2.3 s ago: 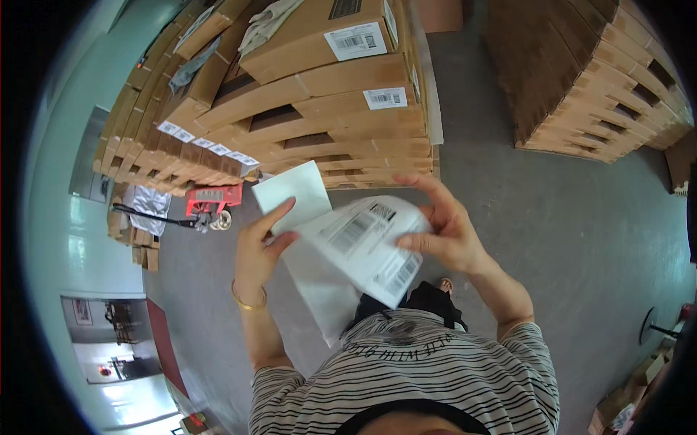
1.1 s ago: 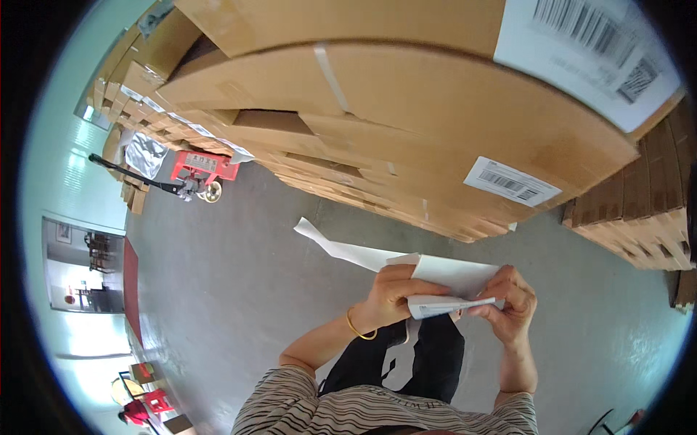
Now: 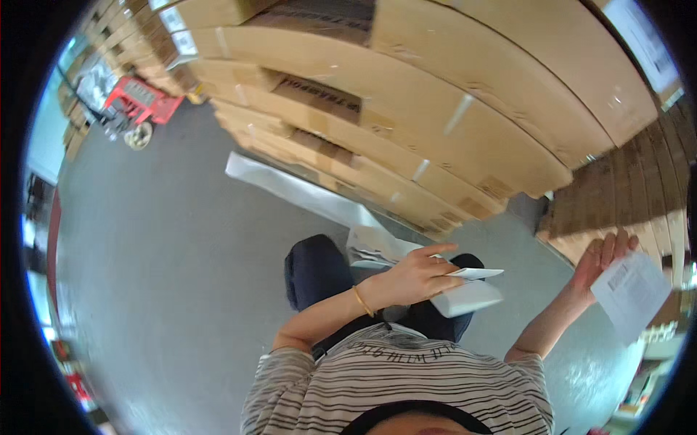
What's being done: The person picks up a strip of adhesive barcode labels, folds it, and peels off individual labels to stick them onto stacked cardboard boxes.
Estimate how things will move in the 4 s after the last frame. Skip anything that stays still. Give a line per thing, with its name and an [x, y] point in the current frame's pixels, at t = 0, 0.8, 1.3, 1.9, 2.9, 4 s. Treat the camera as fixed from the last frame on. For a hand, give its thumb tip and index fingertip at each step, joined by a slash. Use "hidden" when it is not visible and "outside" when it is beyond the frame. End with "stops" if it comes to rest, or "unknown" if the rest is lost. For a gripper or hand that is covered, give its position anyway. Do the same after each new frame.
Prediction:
strip of barcode labels on white backing: [436, 277] [484, 234] [488, 240] [491, 239] [508, 230] [499, 224]
white barcode label: [632, 294] [604, 280] [577, 270] [575, 251] [564, 137] [560, 130]
left hand: [447, 286]/[463, 280] [465, 221]/[495, 231] [476, 229]/[492, 229] [474, 215]/[503, 222] [508, 202]/[526, 219] [512, 189]/[530, 206]
right hand: [638, 259]/[635, 245] [599, 270]/[595, 261] [571, 262]/[564, 254] [581, 239]/[576, 235] [579, 145]/[588, 142] [580, 144]/[599, 136]

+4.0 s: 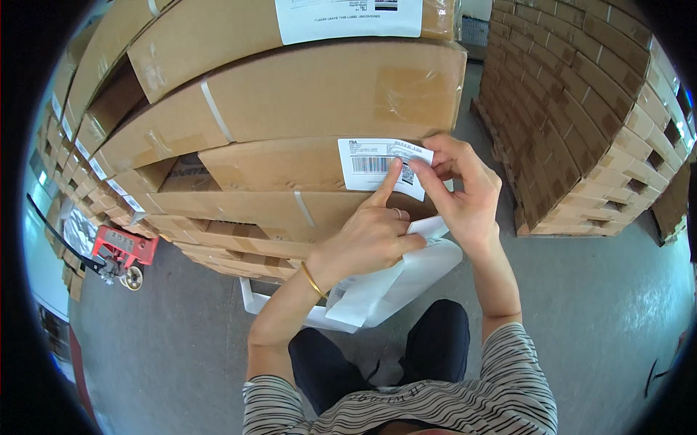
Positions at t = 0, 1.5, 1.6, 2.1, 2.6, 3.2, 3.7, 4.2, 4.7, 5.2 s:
strip of barcode labels on white backing: [392, 277] [409, 302] [407, 305] [416, 305] [394, 269] [397, 275] [379, 314] [382, 320] stops
white barcode label: hidden hidden hidden [425, 312] [407, 292] [403, 297] [430, 138] [419, 133] [415, 132] [396, 129]
left hand: [395, 238]/[418, 246] [404, 307]/[401, 291] [402, 304]/[402, 291] [399, 299]/[397, 286] [391, 289]/[390, 278] [377, 295]/[376, 288] [351, 314]/[352, 308] [355, 326]/[357, 318] stops
right hand: [419, 162]/[434, 138] [451, 282]/[461, 264] [456, 282]/[464, 262] [472, 294]/[472, 278] [429, 278]/[428, 260] [440, 270]/[441, 263] [441, 125]/[443, 101] [428, 127]/[428, 96] [422, 128]/[425, 91] [418, 120]/[428, 90]

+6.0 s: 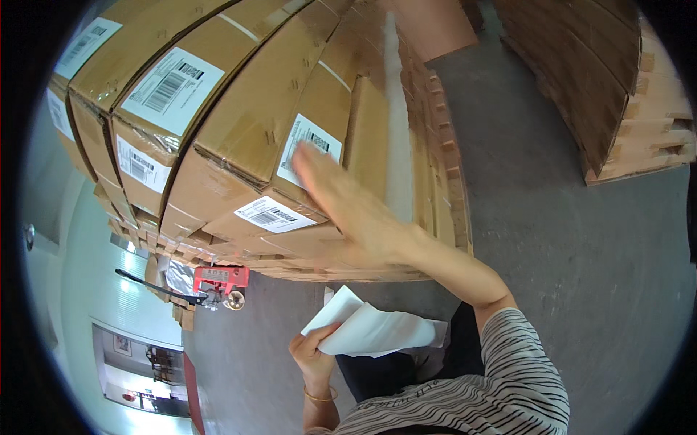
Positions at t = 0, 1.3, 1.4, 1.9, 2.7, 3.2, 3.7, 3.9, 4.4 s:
strip of barcode labels on white backing: [362, 328] [358, 328] [357, 331] [357, 327] [375, 343] [222, 378] [148, 433] outside hidden
left hand: [337, 330]/[336, 326] [323, 335]/[320, 331] [333, 339]/[331, 335] [351, 334]/[350, 328] [351, 352]/[360, 348] [211, 402]/[210, 395] [145, 430]/[140, 426] outside/[139, 434] unknown
right hand: [310, 263]/[304, 155] [311, 279]/[314, 180] [346, 274]/[351, 175] [471, 319]/[474, 322] [409, 406]/[411, 404] [393, 429]/[407, 430] outside outside outside

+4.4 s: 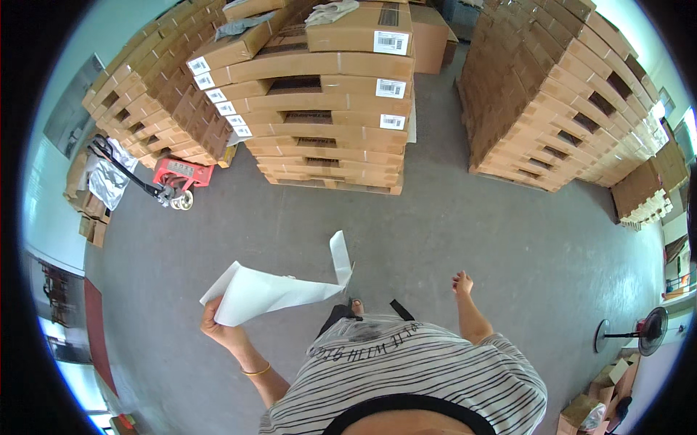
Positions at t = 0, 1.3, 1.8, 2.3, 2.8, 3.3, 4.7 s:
strip of barcode labels on white backing: [267, 291] [308, 376] [299, 379] [303, 378] [306, 378] [314, 368] [343, 356]
left hand: [228, 298]/[228, 297] [279, 395]/[280, 395] [274, 393]/[274, 393] [279, 394]/[281, 394] [284, 392]/[286, 392] [291, 384]/[292, 383] [308, 370]/[310, 369]
right hand: [461, 272]/[456, 275] [440, 300]/[437, 302] [443, 304]/[442, 306] [439, 303]/[438, 305] [441, 306]/[440, 309] [444, 306]/[442, 309] [440, 317]/[438, 320]

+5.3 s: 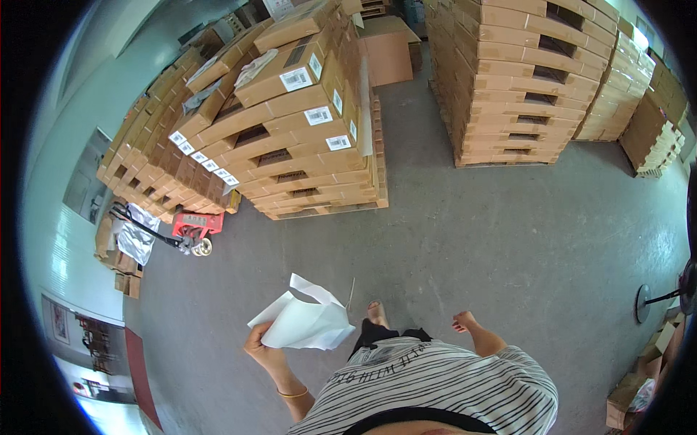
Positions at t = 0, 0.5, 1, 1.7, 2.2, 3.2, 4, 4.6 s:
strip of barcode labels on white backing: [305, 322] [367, 208] [423, 125] [452, 89] [450, 79] [446, 97] stops
left hand: [274, 324]/[272, 323] [350, 202]/[351, 198] [414, 128]/[416, 122] [437, 97]/[437, 93] [437, 93]/[437, 89] [435, 97]/[436, 94] [441, 97]/[442, 94] [440, 99]/[442, 95]
right hand: [451, 317]/[451, 319] [428, 181]/[424, 176] [443, 117]/[440, 112] [460, 75]/[454, 77] [463, 65]/[456, 62] [476, 62]/[468, 53] [476, 66]/[468, 61] [472, 70]/[464, 66]

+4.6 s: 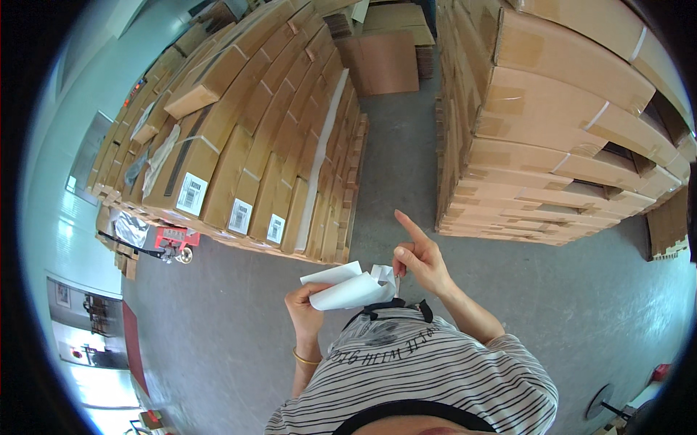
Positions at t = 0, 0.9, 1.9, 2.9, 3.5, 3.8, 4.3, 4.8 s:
strip of barcode labels on white backing: [348, 288] [353, 287] [359, 290] [337, 275] [331, 265] [338, 245] [317, 160] [317, 102]
left hand: [326, 291]/[330, 286] [335, 290]/[338, 285] [347, 291]/[348, 285] [320, 267]/[318, 259] [314, 261]/[312, 255] [325, 245]/[324, 238] [307, 161]/[306, 157] [310, 104]/[310, 101]
right hand: [397, 250]/[400, 214] [403, 254]/[398, 229] [382, 283]/[376, 273] [374, 269]/[364, 254] [362, 261]/[357, 254] [357, 238]/[354, 215] [326, 147]/[324, 138] [326, 92]/[324, 87]

